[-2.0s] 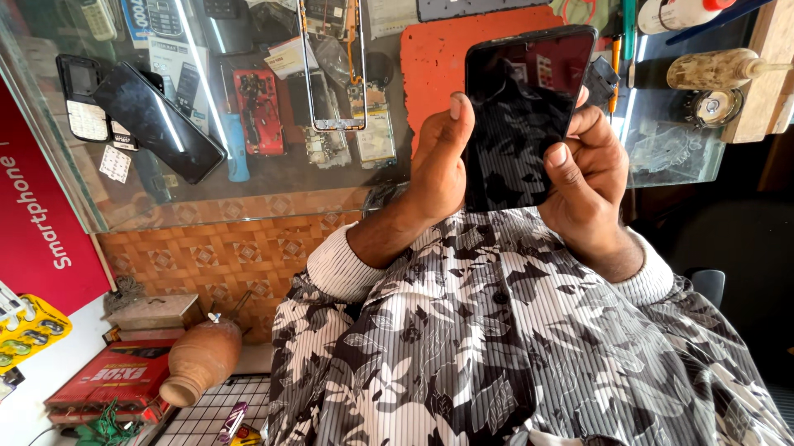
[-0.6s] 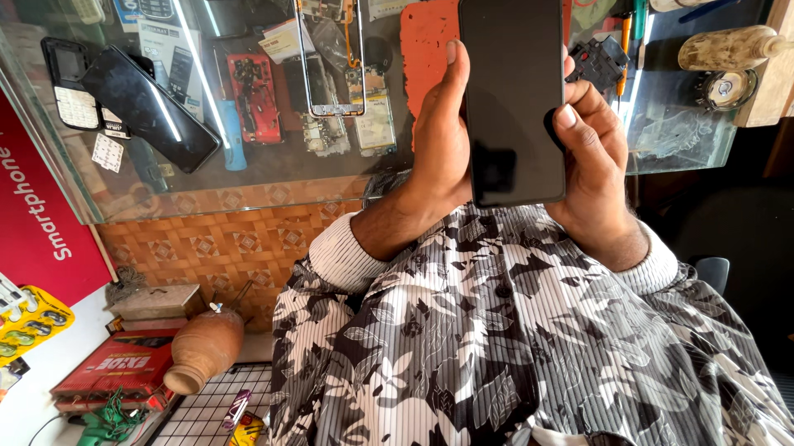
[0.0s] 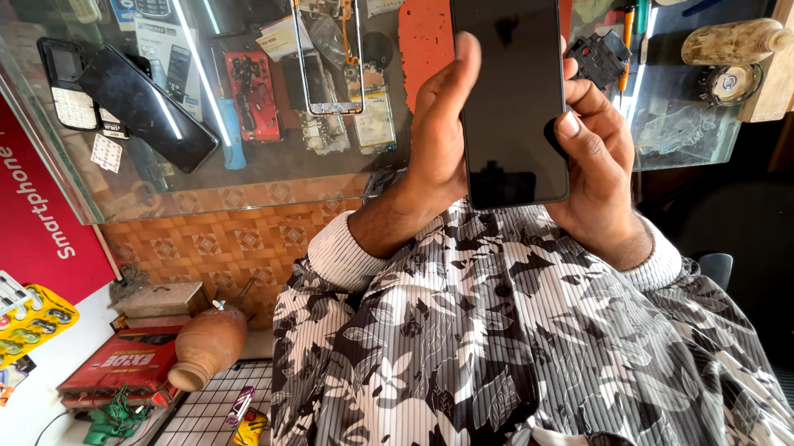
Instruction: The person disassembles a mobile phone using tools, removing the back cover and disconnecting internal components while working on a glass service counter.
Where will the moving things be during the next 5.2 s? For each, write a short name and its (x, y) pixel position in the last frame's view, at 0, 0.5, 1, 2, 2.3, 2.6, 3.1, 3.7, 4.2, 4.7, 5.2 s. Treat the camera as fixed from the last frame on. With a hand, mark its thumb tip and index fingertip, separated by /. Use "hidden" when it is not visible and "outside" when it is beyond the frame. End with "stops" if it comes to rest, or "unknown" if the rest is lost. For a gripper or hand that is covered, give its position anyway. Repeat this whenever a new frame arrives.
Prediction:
black smartphone with exposed blue circuit board: (511, 99) (515, 107) (514, 106) (539, 103) (540, 102) (543, 106) (477, 94) (504, 120) (494, 122) (502, 133) (508, 138)
left hand: (462, 51)/(535, 55) (500, 67)/(537, 61) (498, 65)/(536, 57) (463, 90)/(461, 127) (466, 89)/(461, 130) (469, 92)/(461, 132) (512, 122)/(499, 1) (509, 144)/(528, 97) (501, 142)/(530, 72) (506, 157)/(542, 63) (516, 169)/(534, 112)
right hand: (569, 117)/(550, 108) (576, 126)/(555, 107) (580, 124)/(551, 104) (550, 144)/(582, 108) (549, 143)/(580, 113) (551, 141)/(579, 115) (504, 156)/(510, 137) (547, 100)/(606, 63) (570, 111)/(598, 85) (531, 124)/(551, 104) (553, 115)/(573, 108)

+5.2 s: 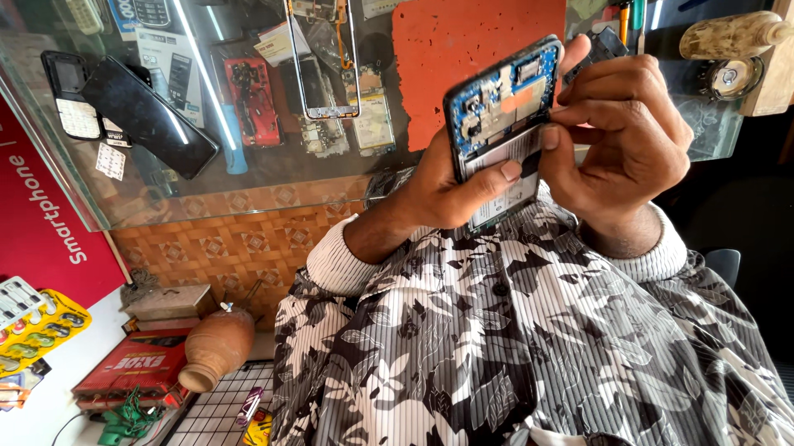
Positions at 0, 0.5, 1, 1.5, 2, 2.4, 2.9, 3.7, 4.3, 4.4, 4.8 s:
black smartphone with exposed blue circuit board: (501, 139) (499, 141) (512, 133) (520, 125) (520, 123) (520, 126) (531, 130) (553, 143) (553, 144) (547, 131) (524, 132)
left hand: (511, 169)/(527, 112) (498, 173)/(520, 132) (524, 151)/(529, 102) (529, 142)/(512, 82) (531, 141)/(512, 80) (523, 144)/(508, 75) (510, 137)/(515, 87) (514, 164)/(540, 121) (520, 167)/(542, 114) (513, 167)/(522, 99) (503, 143)/(491, 66)
right hand: (545, 114)/(564, 108) (557, 118)/(571, 114) (578, 112)/(574, 75) (555, 108)/(557, 86) (553, 100)/(555, 89) (557, 103)/(561, 94) (545, 124)/(570, 90) (543, 154)/(582, 112) (539, 154)/(581, 108) (544, 137)/(581, 90) (575, 106)/(603, 57)

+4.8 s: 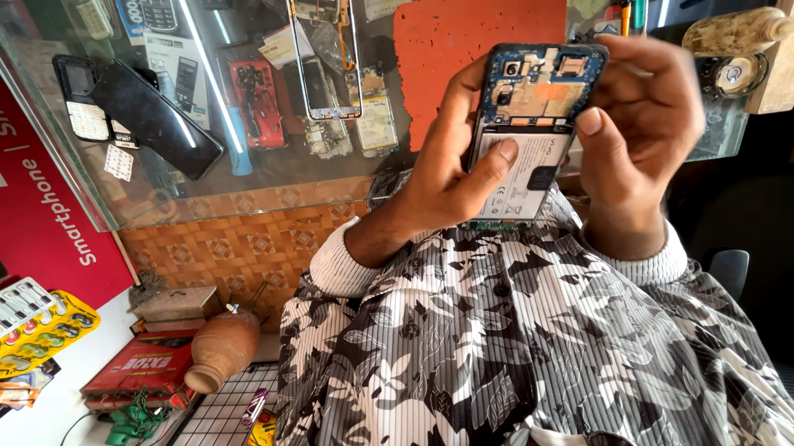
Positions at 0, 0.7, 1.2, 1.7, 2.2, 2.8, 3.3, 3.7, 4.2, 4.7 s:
black smartphone with exposed blue circuit board: (530, 134) (502, 106) (505, 98) (518, 96) (535, 156) (567, 181) (532, 130) (526, 135) stops
left hand: (509, 145)/(498, 68) (493, 111)/(485, 43) (497, 111)/(485, 43) (510, 124)/(505, 51) (511, 167)/(522, 98) (523, 211)/(549, 134) (517, 165)/(503, 78) (512, 134)/(507, 62) (500, 111)/(503, 47) (499, 125)/(499, 57)
right hand: (581, 108)/(610, 60) (527, 97)/(542, 83) (523, 101)/(535, 85) (517, 107)/(531, 100) (537, 164)/(555, 149) (555, 196)/(592, 176) (565, 125)/(569, 110) (545, 125)/(565, 115) (542, 121)/(569, 110) (548, 136)/(562, 115)

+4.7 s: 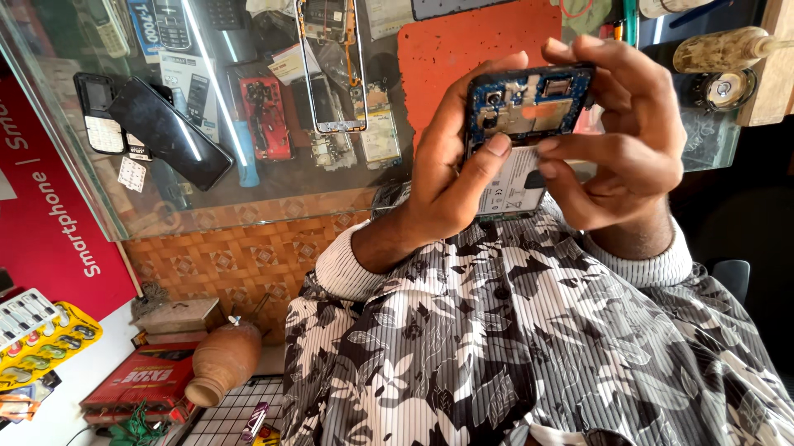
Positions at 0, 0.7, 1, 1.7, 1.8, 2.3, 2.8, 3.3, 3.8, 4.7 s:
black smartphone with exposed blue circuit board: (521, 142) (474, 100) (499, 114) (514, 128) (515, 129) (514, 124) (521, 132) (533, 146) (547, 150) (576, 182)
left hand: (498, 136)/(497, 73) (451, 94)/(450, 55) (481, 111)/(474, 53) (484, 137)/(488, 60) (484, 140)/(489, 61) (419, 93)/(489, 47) (497, 140)/(504, 55) (502, 166)/(513, 82) (507, 175)/(533, 103) (523, 195)/(564, 155)
right hand: (544, 146)/(557, 126) (512, 134)/(535, 112) (545, 112)/(555, 92) (556, 123)/(570, 111) (560, 121)/(572, 111) (572, 110)/(573, 101) (575, 124)/(581, 117) (586, 138)/(594, 136) (586, 149)/(601, 143) (550, 202)/(605, 98)

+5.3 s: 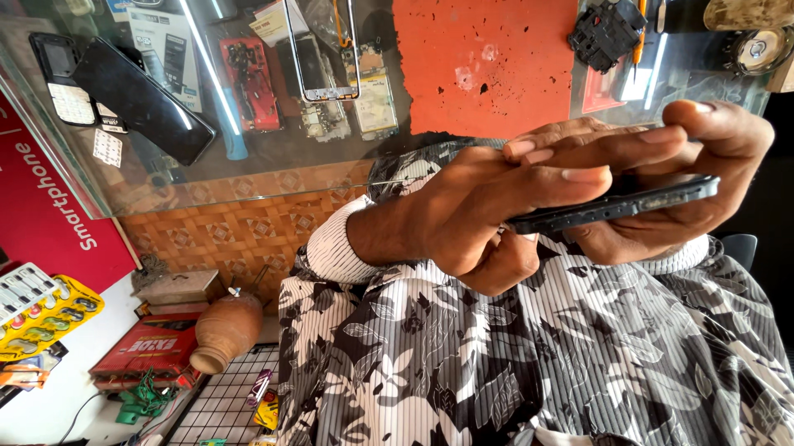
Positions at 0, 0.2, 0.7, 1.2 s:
black smartphone with exposed blue circuit board: (610, 207) (605, 195) (584, 142) (606, 125)
left hand: (519, 211)/(590, 171) (517, 207)/(562, 154) (532, 177)/(563, 79) (541, 164)/(591, 89)
right hand: (579, 235)/(656, 140) (569, 200)/(669, 154) (573, 170)/(697, 46) (582, 150)/(685, 32)

